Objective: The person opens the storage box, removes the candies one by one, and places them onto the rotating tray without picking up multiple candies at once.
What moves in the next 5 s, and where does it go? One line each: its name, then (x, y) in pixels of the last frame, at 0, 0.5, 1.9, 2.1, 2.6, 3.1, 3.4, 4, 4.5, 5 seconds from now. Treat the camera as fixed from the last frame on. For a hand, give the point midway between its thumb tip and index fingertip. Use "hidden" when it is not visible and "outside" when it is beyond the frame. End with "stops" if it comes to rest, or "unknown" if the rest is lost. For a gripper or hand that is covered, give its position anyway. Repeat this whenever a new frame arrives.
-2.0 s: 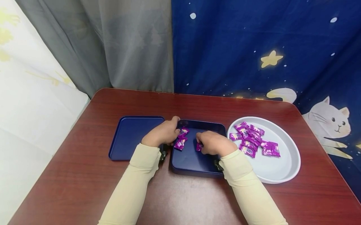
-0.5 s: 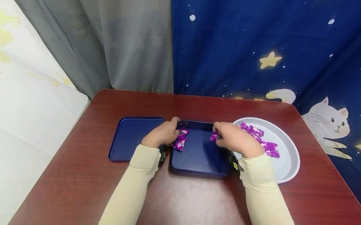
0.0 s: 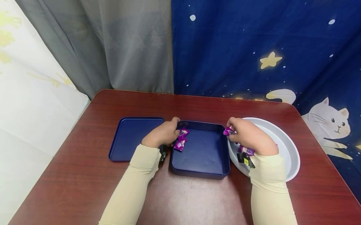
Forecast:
purple wrapped candy: (229, 131) (239, 130) (251, 133) hidden hidden hidden hidden hidden (254, 136) (254, 136)
right hand: (227, 133) (238, 133) (246, 136) (247, 132) (246, 128) (240, 126) (233, 126) (214, 128) (194, 136) (186, 142)

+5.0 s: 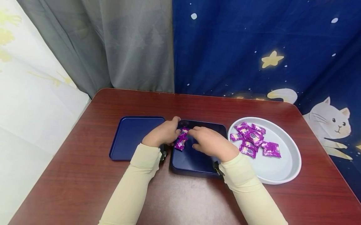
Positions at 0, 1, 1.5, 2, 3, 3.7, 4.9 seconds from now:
purple wrapped candy: (180, 144) (180, 144) (187, 145) (188, 147) (193, 153) (195, 150) (194, 145)
right hand: (187, 142) (183, 147) (189, 149) (186, 149) (191, 152) (192, 148) (189, 144)

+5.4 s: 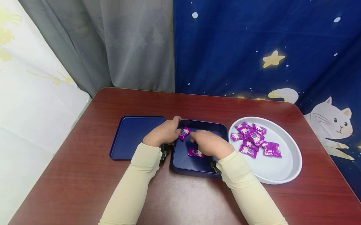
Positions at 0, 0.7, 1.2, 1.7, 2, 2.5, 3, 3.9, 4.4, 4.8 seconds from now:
purple wrapped candy: (196, 153) (196, 153) (194, 148) (195, 148) (196, 145) (195, 143) (195, 140) (218, 131) (236, 127) (254, 128)
right hand: (192, 144) (191, 151) (193, 149) (194, 149) (195, 144) (194, 142) (194, 141) (214, 133) (233, 128) (250, 131)

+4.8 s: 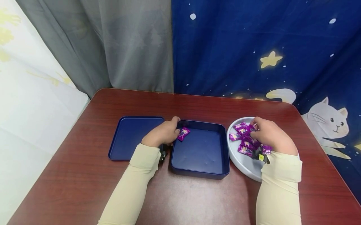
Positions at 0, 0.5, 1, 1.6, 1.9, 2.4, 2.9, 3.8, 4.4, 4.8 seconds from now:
purple wrapped candy: (252, 128) (258, 132) (258, 132) hidden hidden hidden hidden hidden hidden hidden
right hand: (248, 131) (252, 134) (252, 135) (250, 130) (243, 127) (237, 125) (223, 126) (185, 137) (181, 138) (181, 139)

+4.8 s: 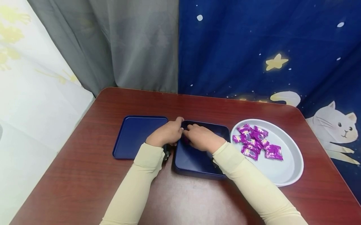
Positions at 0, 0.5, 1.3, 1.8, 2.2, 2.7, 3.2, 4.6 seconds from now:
purple wrapped candy: (187, 140) (190, 144) (199, 138) (203, 137) (206, 136) (216, 134) (235, 130) (252, 132)
right hand: (184, 139) (190, 144) (196, 139) (200, 139) (204, 137) (214, 135) (234, 130) (250, 135)

